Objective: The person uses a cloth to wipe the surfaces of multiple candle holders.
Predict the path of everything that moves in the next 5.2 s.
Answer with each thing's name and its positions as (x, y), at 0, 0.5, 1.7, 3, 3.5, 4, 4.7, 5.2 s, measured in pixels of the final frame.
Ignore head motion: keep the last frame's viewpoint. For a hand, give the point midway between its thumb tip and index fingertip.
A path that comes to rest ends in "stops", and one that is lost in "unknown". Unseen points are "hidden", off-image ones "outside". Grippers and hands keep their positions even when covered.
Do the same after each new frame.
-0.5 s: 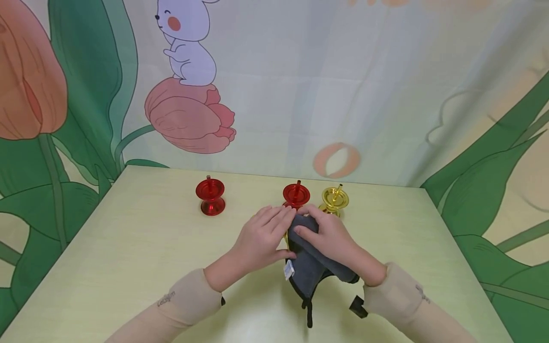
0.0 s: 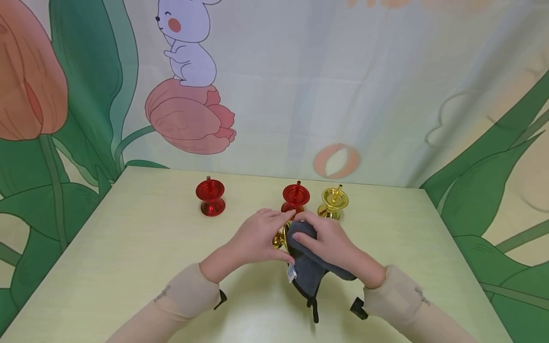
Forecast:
left hand: (294, 232) (289, 227) (286, 230) (281, 222) (286, 229) (285, 233) (286, 230) (281, 219)

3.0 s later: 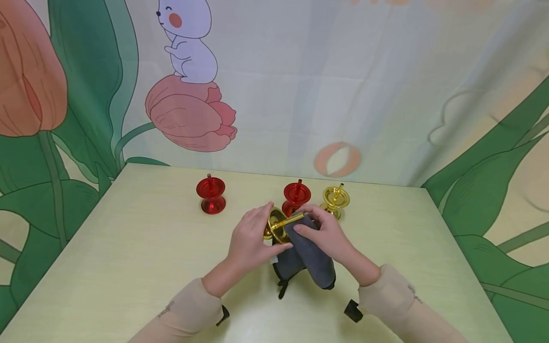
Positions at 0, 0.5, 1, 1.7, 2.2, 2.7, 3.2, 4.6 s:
gold candle holder: (276, 227) (280, 234) (279, 238) (277, 245) (284, 229) (281, 230) (280, 235) (280, 240)
gray cloth: (307, 252) (309, 254) (308, 250) (308, 265) (307, 257) (308, 256) (309, 261) (310, 261)
left hand: (282, 221) (287, 228) (286, 232) (287, 229) (282, 218) (289, 222) stops

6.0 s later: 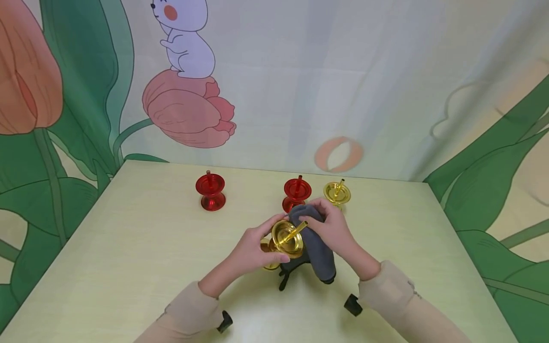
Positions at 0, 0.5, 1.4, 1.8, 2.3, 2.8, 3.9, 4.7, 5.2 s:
gold candle holder: (282, 242) (280, 231) (276, 226) (279, 234) (281, 238) (281, 236) (284, 229) (281, 225) (285, 227)
gray cloth: (314, 246) (301, 249) (290, 257) (297, 259) (300, 260) (299, 260) (298, 256) (296, 256) (302, 254)
left hand: (288, 230) (282, 220) (278, 214) (280, 216) (281, 215) (278, 212) (288, 219) (283, 215) (282, 211)

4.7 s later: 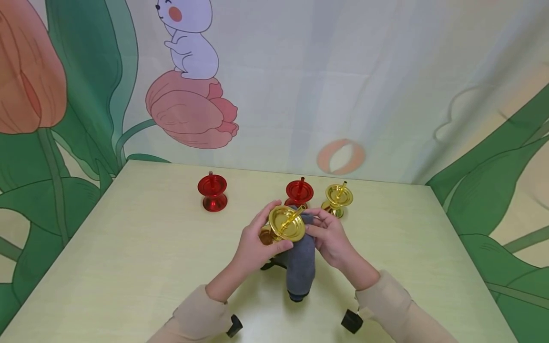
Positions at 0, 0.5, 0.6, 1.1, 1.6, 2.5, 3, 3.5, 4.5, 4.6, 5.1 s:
gold candle holder: (283, 227) (288, 228) (289, 226) (290, 221) (286, 226) (259, 193) stops
gray cloth: (298, 258) (304, 256) (304, 254) (303, 251) (311, 247) (321, 242) (322, 244) (322, 244) (336, 246) stops
left hand: (286, 216) (284, 213) (284, 211) (291, 213) (286, 212) (260, 185) unknown
right hand: (302, 216) (306, 216) (307, 215) (308, 213) (311, 214) (326, 216) (326, 219) (326, 219) (340, 220) stops

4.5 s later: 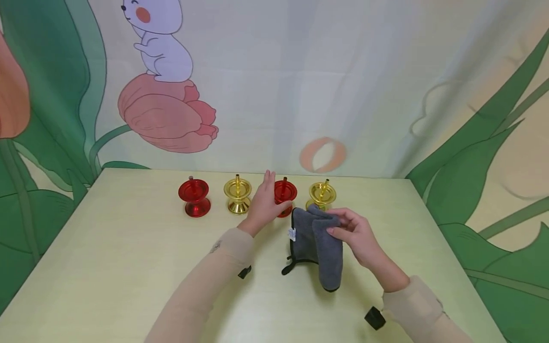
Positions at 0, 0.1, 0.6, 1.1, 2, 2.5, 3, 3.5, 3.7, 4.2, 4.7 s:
red candle holder: (285, 196) (285, 196) (285, 196) (286, 199) (284, 221) (287, 225) (290, 229) (285, 230) stops
gray cloth: (319, 245) (320, 245) (321, 245) (321, 246) (317, 237) (312, 240) (311, 245) (313, 246) (317, 235) (312, 231) (306, 243)
left hand: (283, 185) (283, 186) (285, 189) (286, 193) (286, 214) (289, 217) stops
right hand: (322, 219) (323, 218) (325, 220) (324, 220) (320, 206) (308, 209) (308, 213) (312, 214) (317, 209) (300, 213) (295, 217)

